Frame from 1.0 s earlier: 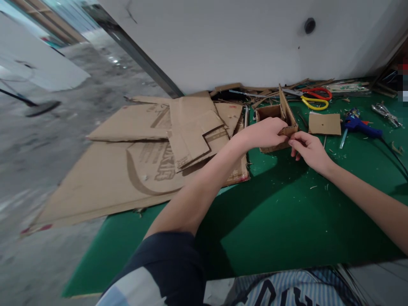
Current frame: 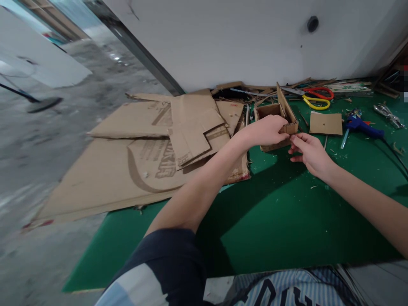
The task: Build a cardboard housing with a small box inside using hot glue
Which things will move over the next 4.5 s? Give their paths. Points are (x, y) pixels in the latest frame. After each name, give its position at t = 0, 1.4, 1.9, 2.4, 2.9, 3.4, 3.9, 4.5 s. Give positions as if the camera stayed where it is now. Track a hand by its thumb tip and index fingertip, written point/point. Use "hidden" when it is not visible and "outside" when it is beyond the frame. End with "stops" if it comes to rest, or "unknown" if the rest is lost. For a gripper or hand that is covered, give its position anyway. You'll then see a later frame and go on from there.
left hand: (287, 136)/(281, 138) (285, 135)/(282, 138) (284, 134)/(285, 137) (284, 133)/(286, 133) (284, 132)/(289, 130) (284, 132)/(287, 132) stops
right hand: (287, 136)/(293, 141) (287, 137)/(291, 140) (288, 134)/(292, 139) (286, 138)/(290, 137) (292, 137)/(294, 123) (292, 137)/(293, 125) (292, 134)/(294, 127) (291, 132)/(296, 128)

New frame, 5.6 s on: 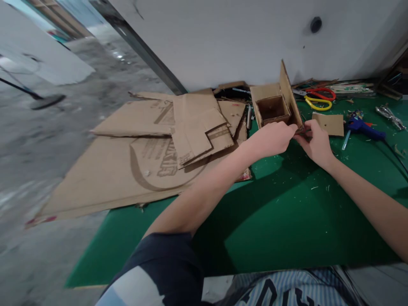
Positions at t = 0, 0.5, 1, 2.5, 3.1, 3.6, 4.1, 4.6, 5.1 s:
cardboard housing with small inner box: (278, 106) (271, 97) (275, 101) (274, 103) (272, 104) (272, 104) (269, 104) stops
left hand: (285, 136)/(288, 136) (275, 147)/(282, 139) (275, 150)/(280, 147) (276, 155)/(279, 148) (279, 153)/(279, 147) (278, 150)/(279, 148) (279, 156)/(274, 151) stops
right hand: (293, 134)/(300, 130) (285, 149)/(290, 121) (282, 151)/(298, 109) (282, 154)/(295, 109) (282, 155)/(293, 110) (282, 155)/(293, 110) (281, 156)/(290, 112) stops

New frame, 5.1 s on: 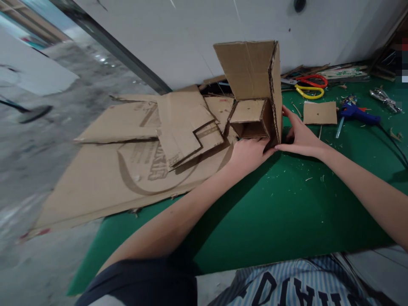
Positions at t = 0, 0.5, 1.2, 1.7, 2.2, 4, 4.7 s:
cardboard housing with small inner box: (254, 94) (253, 93) (253, 94) (255, 95) (255, 96) (262, 122) (270, 142)
left hand: (273, 148)/(266, 142) (272, 148)/(266, 143) (273, 149)/(267, 144) (239, 128)/(214, 137) unknown
right hand: (274, 149)/(278, 103) (273, 150)/(277, 103) (274, 150)/(279, 103) (273, 150)/(280, 104) (273, 149)/(279, 103) (284, 145)/(281, 138) (306, 91)/(304, 103)

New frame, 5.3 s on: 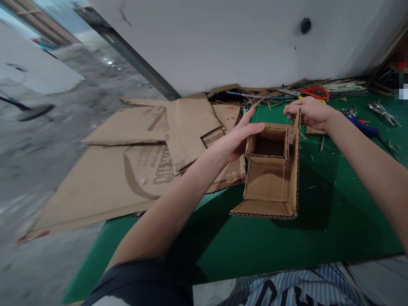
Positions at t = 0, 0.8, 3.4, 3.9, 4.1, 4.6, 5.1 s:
cardboard housing with small inner box: (271, 166) (270, 170) hidden (263, 96) (269, 96) (286, 102) (288, 102)
blue hot glue gun: (357, 125) (357, 125) (357, 121) (324, 149) (301, 166) (292, 167) (291, 166)
right hand: (280, 108)/(286, 112) (282, 115)/(289, 117) (361, 127)/(368, 115) (322, 153)/(316, 142) (303, 167)/(298, 156) stops

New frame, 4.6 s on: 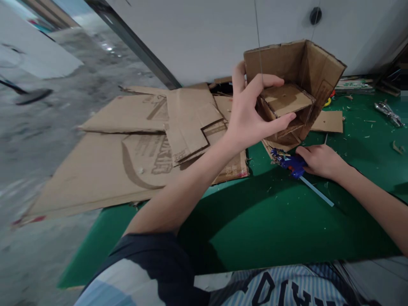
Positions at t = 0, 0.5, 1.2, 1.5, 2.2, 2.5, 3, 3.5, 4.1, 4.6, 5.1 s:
cardboard housing with small inner box: (292, 95) (294, 95) (295, 97) (295, 96) (296, 98) (297, 98) (300, 98) (299, 97) (303, 98) (291, 93) (293, 94)
blue hot glue gun: (293, 163) (293, 163) (292, 164) (293, 164) (292, 163) (292, 164) (293, 164) (291, 166) (295, 164) (305, 159) (304, 156)
left hand: (292, 117)/(281, 90) (293, 118)/(285, 89) (295, 120)/(287, 93) (295, 121)/(286, 92) (294, 121)/(287, 92) (294, 121)/(287, 93) (296, 125)/(289, 94) (299, 123)/(288, 95) (300, 128)/(292, 95) (288, 118)/(278, 89) (286, 120)/(275, 88)
right hand: (304, 163)/(299, 155) (305, 163)/(299, 153) (303, 163)/(298, 154) (304, 164)/(301, 154) (303, 163)/(298, 154) (302, 164)/(297, 154) (304, 163)/(300, 155) (304, 162)/(300, 156) (307, 165)/(302, 156) (313, 158)/(308, 150) (313, 156)/(311, 151)

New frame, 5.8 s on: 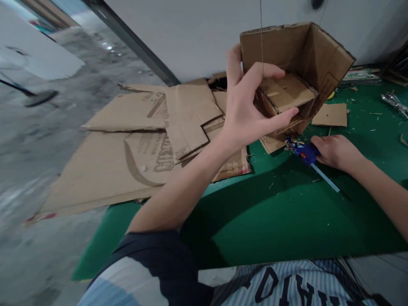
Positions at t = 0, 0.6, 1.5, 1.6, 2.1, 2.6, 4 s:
cardboard housing with small inner box: (293, 84) (291, 83) (293, 83) (293, 83) (293, 83) (293, 82) (256, 77)
blue hot glue gun: (307, 152) (307, 151) (305, 150) (307, 150) (307, 148) (307, 149) (303, 161)
left hand: (296, 109)/(280, 81) (295, 112)/(278, 81) (297, 114)/(276, 83) (297, 113)/(276, 82) (299, 114)/(278, 82) (295, 112)/(280, 81) (256, 68)/(240, 67)
right hand: (317, 152)/(315, 147) (316, 152)/(315, 146) (315, 152)/(315, 147) (314, 151)/(315, 146) (315, 151)/(315, 146) (315, 151)/(316, 146) (303, 163)/(299, 154)

